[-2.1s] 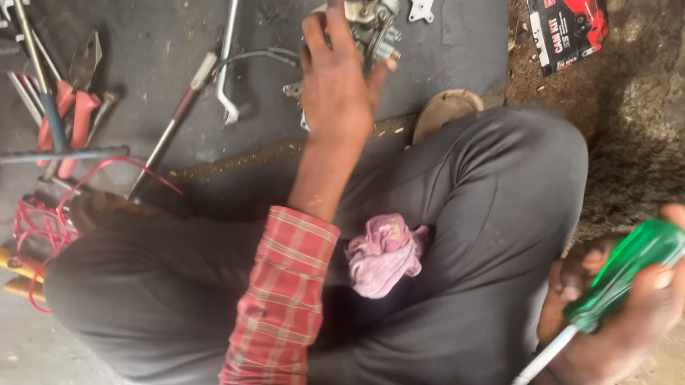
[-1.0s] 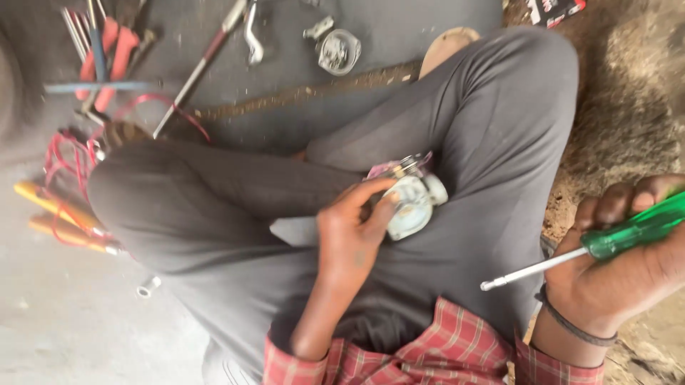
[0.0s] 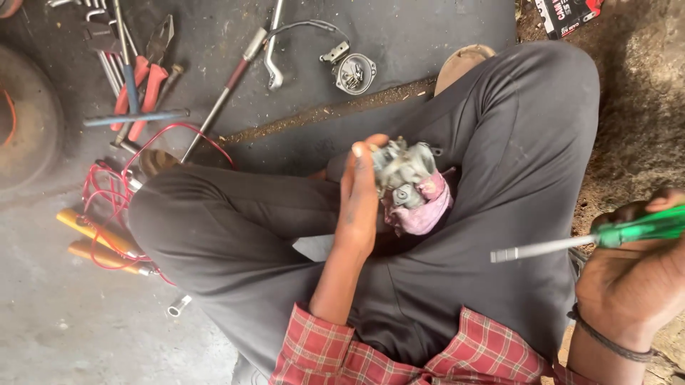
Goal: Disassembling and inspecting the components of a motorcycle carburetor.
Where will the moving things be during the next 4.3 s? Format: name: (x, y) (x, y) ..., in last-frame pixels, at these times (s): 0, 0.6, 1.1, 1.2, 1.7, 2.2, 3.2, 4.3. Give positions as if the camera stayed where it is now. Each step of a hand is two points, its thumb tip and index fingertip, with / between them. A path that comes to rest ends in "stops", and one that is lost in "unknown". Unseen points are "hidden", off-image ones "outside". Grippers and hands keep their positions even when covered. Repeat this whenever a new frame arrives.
metal carburetor body: (404, 173) (389, 165) (357, 194) (357, 209) (421, 220) (452, 248) (489, 282) (462, 274)
green-handled screwdriver: (615, 234) (572, 243) (595, 290) (575, 297) (520, 292) (554, 273) (612, 283) (546, 325)
pink rag: (424, 209) (440, 221) (402, 219) stops
left hand: (360, 148)/(384, 140) (356, 140)/(386, 143) (338, 168)/(404, 184) (331, 184)/(409, 205) (397, 182)/(454, 214) (409, 208)/(457, 201) (404, 260)/(457, 250) (368, 328)/(396, 246)
right hand: (679, 225)/(640, 229) (643, 203)/(641, 187) (673, 229)/(647, 213) (657, 247)/(639, 219) (442, 286)/(469, 212) (494, 263)/(506, 233) (562, 269)/(584, 252) (531, 286)/(529, 257)

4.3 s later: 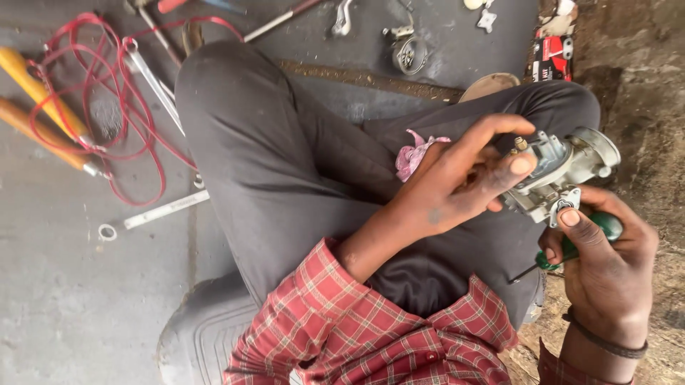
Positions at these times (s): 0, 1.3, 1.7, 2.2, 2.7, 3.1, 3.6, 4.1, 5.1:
metal carburetor body: (554, 173) (476, 178) (455, 159) (487, 206) (499, 221) (478, 163) (487, 164) (487, 164) (479, 167)
green-handled screwdriver: (567, 248) (434, 264) (441, 242) (493, 246) (555, 271) (499, 223) (538, 244) (537, 271) (500, 252)
left hand: (525, 167)/(527, 132) (471, 140)/(488, 154) (449, 111)/(458, 131) (474, 127)/(465, 123) (451, 199)/(459, 159) (434, 171)/(451, 127) (439, 153)/(441, 138) (457, 149)/(456, 140) (456, 194)/(490, 145)
right hand: (568, 214)/(562, 199) (475, 198)/(446, 175) (449, 201)/(435, 178) (511, 245)/(517, 210) (526, 263)/(527, 241) (474, 197)/(484, 178) (520, 215)/(541, 197) (576, 223)/(567, 204) (571, 161)/(587, 151)

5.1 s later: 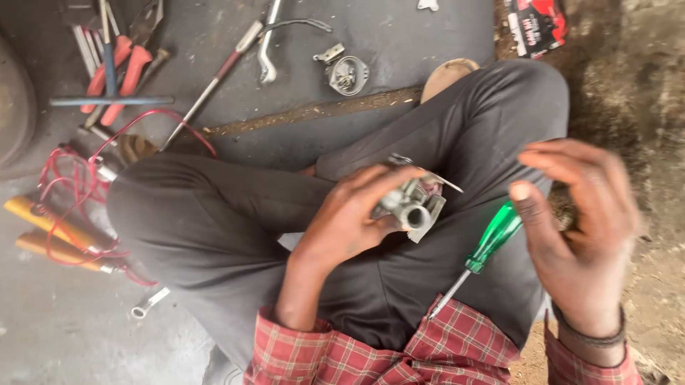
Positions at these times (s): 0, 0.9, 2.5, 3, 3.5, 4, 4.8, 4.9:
metal carburetor body: (410, 200) (281, 160) (291, 105) (294, 134) (358, 270) (359, 212) (421, 207) (429, 207)
small metal ring flange: hidden hidden hidden hidden (436, 302) (414, 273) (464, 156) (467, 146)
left hand: (401, 227)/(421, 167) (246, 139)/(275, 115) (284, 104)/(265, 90) (250, 108)/(288, 82) (334, 197)/(369, 220) (328, 195)/(345, 178) (402, 228)/(402, 203) (407, 238)/(398, 210)
right hand: (513, 180)/(531, 164) (451, 149)/(453, 131) unknown

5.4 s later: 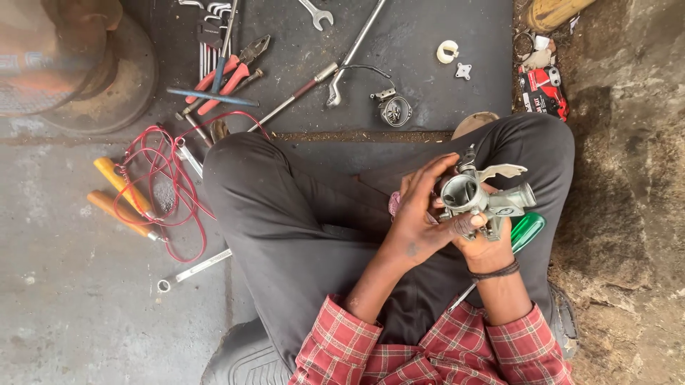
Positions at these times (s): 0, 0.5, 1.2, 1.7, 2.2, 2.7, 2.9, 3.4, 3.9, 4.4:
metal carburetor body: (478, 198) (444, 194) (448, 198) (442, 194) (443, 195) (441, 193) (442, 191) (445, 190) (440, 192) (438, 190)
small metal ring flange: (502, 155) (510, 161) hidden hidden hidden hidden (465, 191) (465, 191) (458, 191) (458, 188)
left hand: (481, 223)/(452, 158) (415, 176)/(434, 162) (438, 178)/(439, 167) (451, 200)/(434, 160) (450, 198)/(432, 160) (447, 195)/(430, 161) (448, 194)/(431, 160) (440, 197)/(429, 159) (444, 189)/(429, 160) (444, 186)/(427, 159)
right hand: (487, 183)/(467, 177) (512, 174)/(519, 174) (485, 212)/(479, 208) (467, 208)/(471, 192) (464, 209)/(470, 188) (463, 207)/(469, 186) (478, 205)/(478, 186) (480, 201)/(479, 186) (468, 195)/(473, 190) (467, 194)/(474, 188)

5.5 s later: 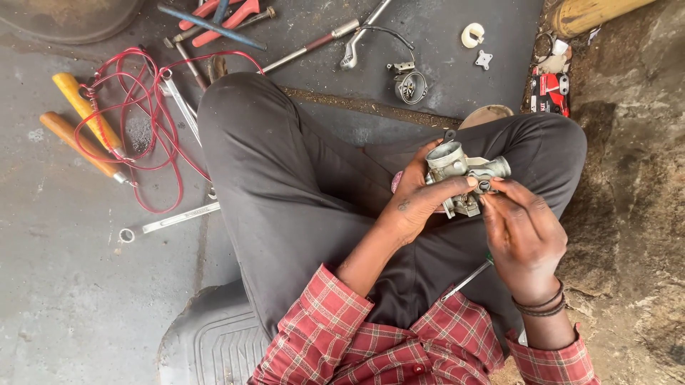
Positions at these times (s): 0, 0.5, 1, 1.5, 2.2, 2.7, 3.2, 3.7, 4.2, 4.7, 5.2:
metal carburetor body: (460, 176) (460, 182) (458, 185) (452, 183) stops
left hand: (468, 181)/(454, 143) (471, 187)/(453, 144) (471, 184)/(453, 150) (466, 182)/(447, 150) stops
right hand: (487, 199)/(491, 197) (481, 202)/(495, 181) (490, 199)/(498, 180) (482, 196)/(495, 179) (480, 192)/(489, 177) (480, 195)/(489, 182) (481, 198)/(498, 190) stops

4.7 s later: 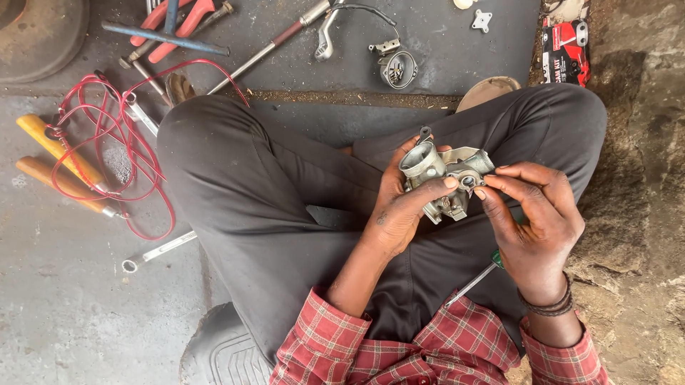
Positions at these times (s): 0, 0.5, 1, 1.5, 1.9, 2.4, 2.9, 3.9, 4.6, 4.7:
metal carburetor body: (441, 176) (440, 177) (444, 175) (442, 175) (439, 173) (437, 171) (437, 172) (403, 143) (425, 153) (430, 153)
small metal ring flange: (467, 182) (466, 182) (472, 186) (470, 174) (467, 175) (461, 174) (462, 173) (425, 143) (451, 149) (454, 150)
star-shaped metal cover plate: (482, 20) (482, 20) (482, 20) (482, 20) (482, 20) (482, 20) (482, 20) (480, 11) (516, 97) (508, 125)
left hand: (448, 183)/(428, 135) (448, 180)/(428, 137) (457, 186)/(429, 132) (435, 160)/(427, 136) (446, 174)/(431, 137) (440, 173)/(424, 134) (442, 172)/(425, 132) (409, 142)/(387, 119) (432, 151)/(409, 120) (437, 153)/(414, 120)
right hand: (480, 192)/(491, 178) (479, 191)/(490, 178) (483, 191)/(496, 178) (480, 184)/(494, 172) (474, 184)/(487, 172) (471, 183)/(483, 171) (474, 182)/(485, 168) (468, 33)/(489, 8) (541, 102)/(516, 95) (535, 132)/(512, 113)

